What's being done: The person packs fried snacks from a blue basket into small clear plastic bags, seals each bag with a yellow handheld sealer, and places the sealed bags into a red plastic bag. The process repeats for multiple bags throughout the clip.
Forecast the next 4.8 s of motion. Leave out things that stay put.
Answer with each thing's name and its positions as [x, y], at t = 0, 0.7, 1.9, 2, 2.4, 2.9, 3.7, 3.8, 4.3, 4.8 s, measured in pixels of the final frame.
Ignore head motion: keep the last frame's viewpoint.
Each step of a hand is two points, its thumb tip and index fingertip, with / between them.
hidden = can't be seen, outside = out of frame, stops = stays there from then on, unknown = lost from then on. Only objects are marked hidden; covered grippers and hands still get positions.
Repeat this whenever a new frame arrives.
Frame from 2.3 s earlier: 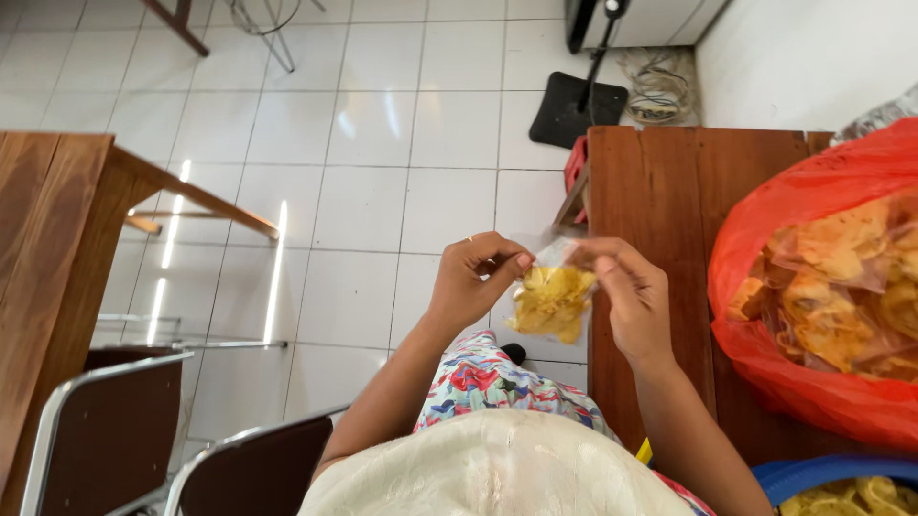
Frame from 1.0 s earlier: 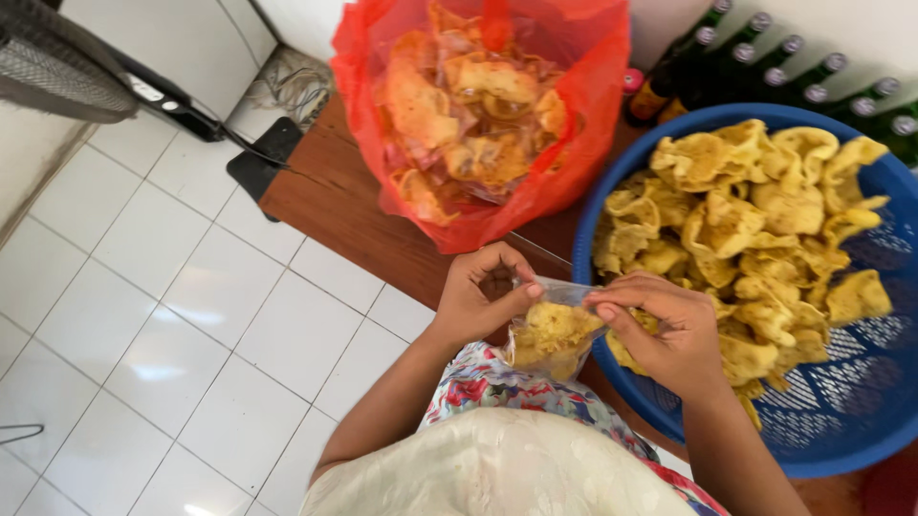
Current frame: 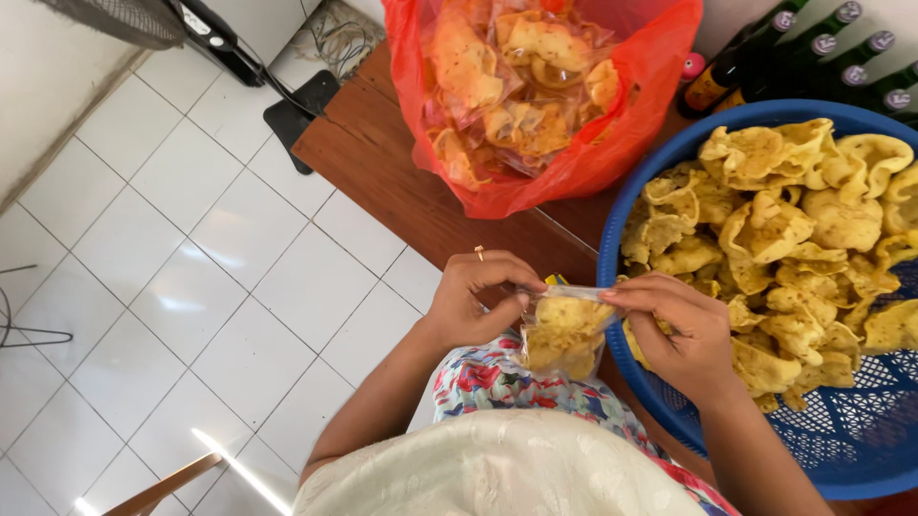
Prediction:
clear plastic bag filled with snacks: [565, 330] [418, 280] [427, 278] [446, 275] [533, 263] [568, 263] [577, 274] [576, 271] [583, 267] [587, 265]
yellow handheld stapler: [554, 280] [554, 280] [553, 251] [561, 247] [611, 247] [629, 249] [635, 258] [634, 257] [650, 252] [642, 248]
left hand: [526, 291]/[537, 290] [409, 264]/[411, 245] [419, 265]/[422, 257] [443, 265]/[444, 255] [529, 260]/[531, 244] [573, 258]/[578, 239] [605, 283]/[594, 258] [606, 282]/[594, 256] [580, 251]/[580, 246] [587, 256]/[588, 249]
right hand: [628, 302]/[612, 296] [442, 268]/[439, 259] [562, 201]/[524, 206] [580, 192]/[532, 196] [644, 210]/[623, 198] [669, 207]/[651, 199] [669, 200]/[650, 213] [671, 202]/[651, 211] [707, 194]/[676, 207] [708, 190]/[673, 198]

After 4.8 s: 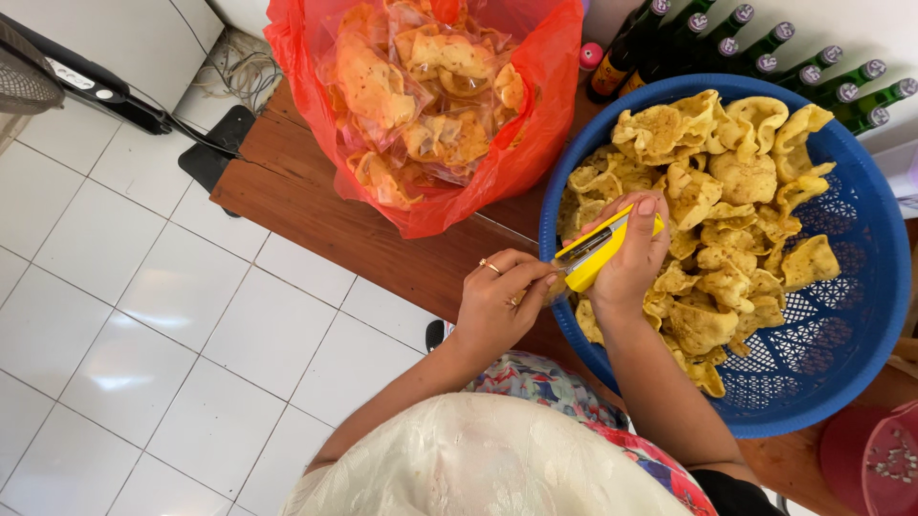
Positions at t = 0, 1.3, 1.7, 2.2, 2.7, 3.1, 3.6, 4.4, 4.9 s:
clear plastic bag filled with snacks: [552, 285] [547, 295] [556, 291] [553, 290] [542, 303] [546, 288] [522, 288] [435, 23] hidden
yellow handheld stapler: [604, 248] [600, 254] [653, 241] [626, 250] [615, 253] [584, 256] [565, 247] [662, 286] [863, 477]
left hand: [551, 276]/[551, 269] [575, 314]/[561, 262] [568, 308]/[575, 275] [570, 305]/[576, 273] [569, 320]/[567, 274] [564, 303]/[547, 279] [542, 303]/[529, 267] [395, 46]/[372, 11] [446, 5]/outside
right hand: [652, 200]/[622, 209] [639, 202]/[610, 220] [710, 183]/[672, 201] [667, 195]/[636, 212] [645, 199]/[623, 219] [588, 218]/[589, 226] [571, 202]/[570, 212] [755, 299]/[712, 280] outside

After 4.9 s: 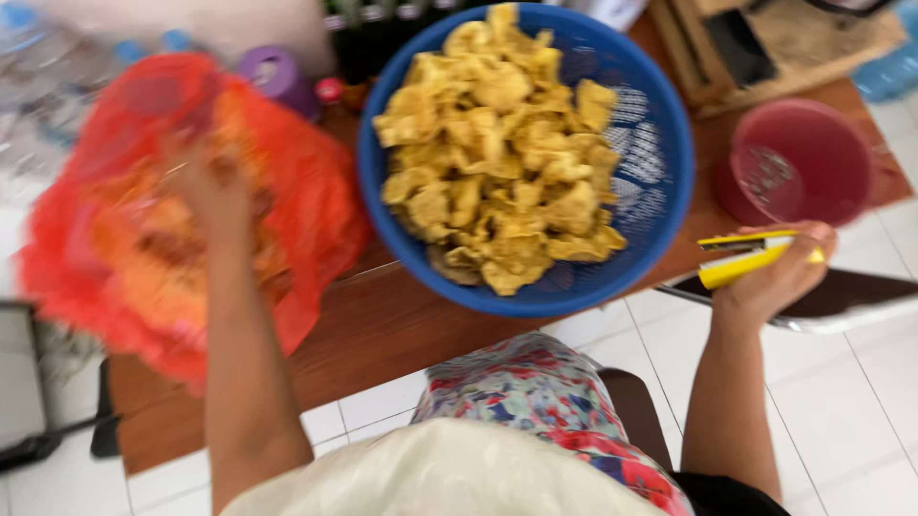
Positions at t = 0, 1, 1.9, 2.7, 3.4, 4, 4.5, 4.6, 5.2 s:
yellow handheld stapler: [753, 257] [606, 277] hidden hidden hidden hidden hidden hidden hidden
small clear plastic bag: hidden [649, 224] [632, 265] [617, 270] [621, 265] [614, 272] [581, 216] [596, 220] [620, 230]
left hand: [223, 151]/[199, 123] [440, 187]/[441, 190] [721, 211]/[715, 170] [706, 219]/[697, 176] [708, 219]/[699, 178] [716, 209]/[700, 166] [710, 221]/[691, 219] [702, 226]/[686, 223] [707, 239]/[692, 231]
right hand: [821, 226]/[790, 226] [646, 263]/[645, 250] [809, 212]/[744, 209] [721, 208]/[748, 185] [720, 209]/[739, 194] [720, 218]/[727, 211] [722, 229]/[714, 229] [708, 237]/[708, 235] [700, 249]/[700, 244]

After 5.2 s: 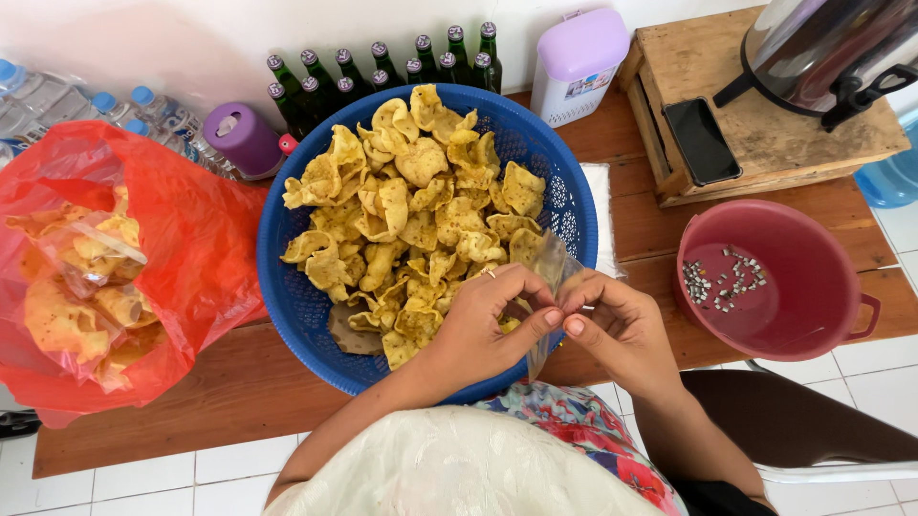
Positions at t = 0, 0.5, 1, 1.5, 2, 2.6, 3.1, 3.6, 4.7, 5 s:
small clear plastic bag: [548, 287] [552, 294] [552, 276] [523, 309] [507, 285] [476, 253] [420, 267] [407, 290] [478, 332] [485, 337]
large curved fried chip: [525, 247] [525, 247] [525, 247] [525, 247] [525, 247] [525, 247] [525, 247] [534, 255] [532, 251] [512, 275]
left hand: [559, 316]/[547, 306] [560, 316]/[548, 309] [549, 314]/[538, 304] [499, 344]/[511, 335] [497, 298]/[495, 291] [486, 305]/[468, 189] [435, 300]/[426, 245] [417, 318]/[420, 256] [471, 339]/[501, 279] [478, 342]/[504, 278]
right hand: [568, 323]/[569, 317] [573, 322]/[571, 319] [570, 312]/[574, 315] [569, 321]/[549, 312] [539, 330]/[537, 301] [491, 300]/[488, 289] [493, 218]/[503, 204] [536, 233]/[532, 220] [513, 253]/[516, 235] [523, 291]/[496, 231]

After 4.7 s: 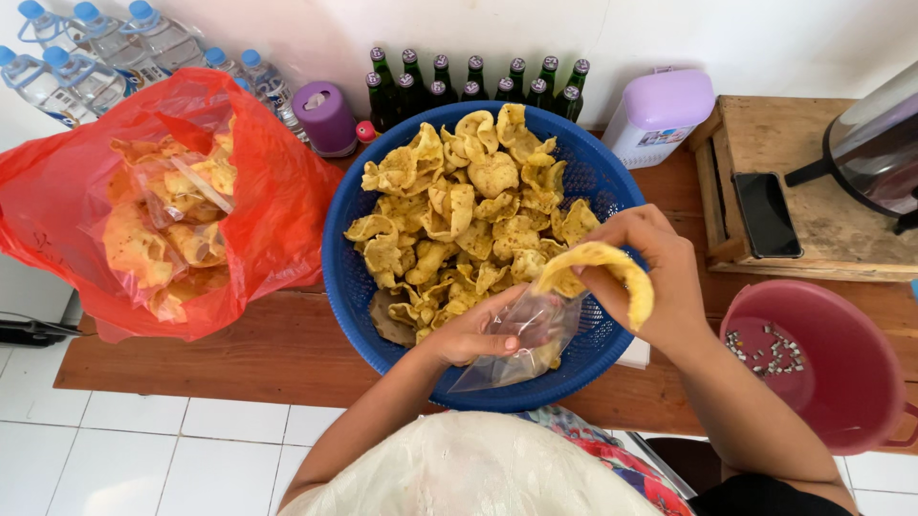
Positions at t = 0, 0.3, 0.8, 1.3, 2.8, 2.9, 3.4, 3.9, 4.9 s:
small clear plastic bag: [522, 341] [526, 348] [512, 369] [526, 354] [526, 302] [524, 301] [517, 324] [529, 286] [526, 275]
large curved fried chip: [602, 272] [584, 290] [552, 314] [535, 348] [529, 315] [525, 312] [516, 331] [523, 292] [507, 293]
left hand: [519, 346]/[552, 295] [522, 351]/[553, 295] [506, 342]/[562, 306] [501, 315]/[570, 308] [539, 257]/[563, 240] [540, 259]/[562, 247] [546, 264]/[551, 280] [524, 306]/[532, 276] [476, 294]/[479, 250]
right hand: [581, 270]/[590, 255] [590, 308]/[577, 245] [579, 330]/[570, 278] [561, 330]/[546, 293] [554, 278]/[547, 264] [554, 273]/[553, 260] [558, 318]/[546, 293] [571, 286]/[567, 269] [562, 273]/[579, 270]

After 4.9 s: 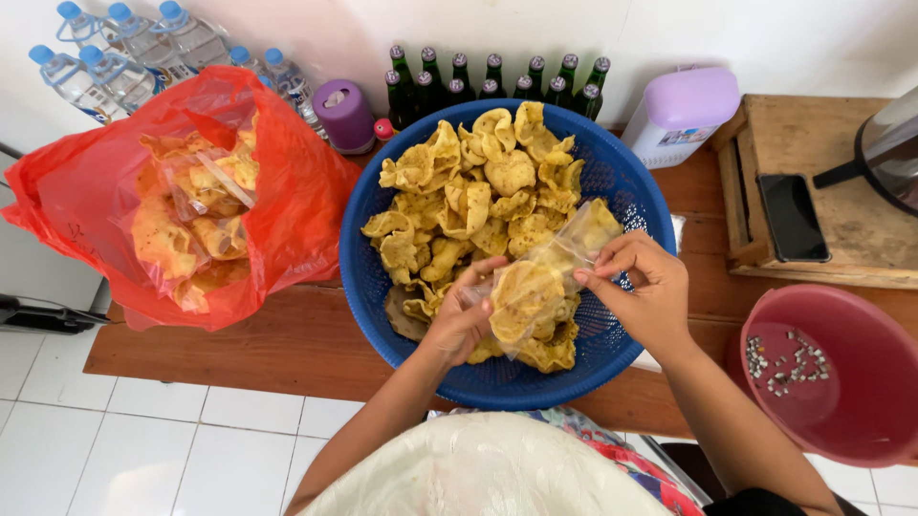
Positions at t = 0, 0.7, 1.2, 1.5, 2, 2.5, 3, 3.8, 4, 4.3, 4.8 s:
small clear plastic bag: [545, 280] [487, 249] [462, 245] [469, 244] [450, 238] [449, 237] [457, 239] [415, 221] [422, 222] stops
large curved fried chip: [525, 297] [462, 261] [433, 263] [437, 265] [425, 256] [425, 258] [430, 256] [396, 252] stops
small yellow fried chip: hidden hidden [544, 259] [566, 242] [569, 250] [573, 289] [573, 289] [580, 273] [583, 277] [574, 292] [593, 264]
folded yellow fried chip: hidden hidden hidden hidden [527, 241] [510, 262] [544, 257] [524, 238] stops
left hand: [494, 297]/[497, 253] [441, 270]/[429, 247] [391, 263]/[408, 244] [394, 257]/[414, 247] [384, 258]/[398, 248] [384, 257]/[398, 248] [388, 257]/[402, 245] [354, 262]/[380, 236] stops
right hand: [582, 278]/[600, 276] [561, 236]/[560, 228] [544, 263]/[550, 235] [594, 227]/[568, 225] [559, 268]/[563, 233] [510, 264]/[503, 252] [560, 245]/[551, 238] [594, 252]/[591, 242] [596, 260]/[590, 252] [556, 269]/[548, 251] [512, 356]/[486, 328]

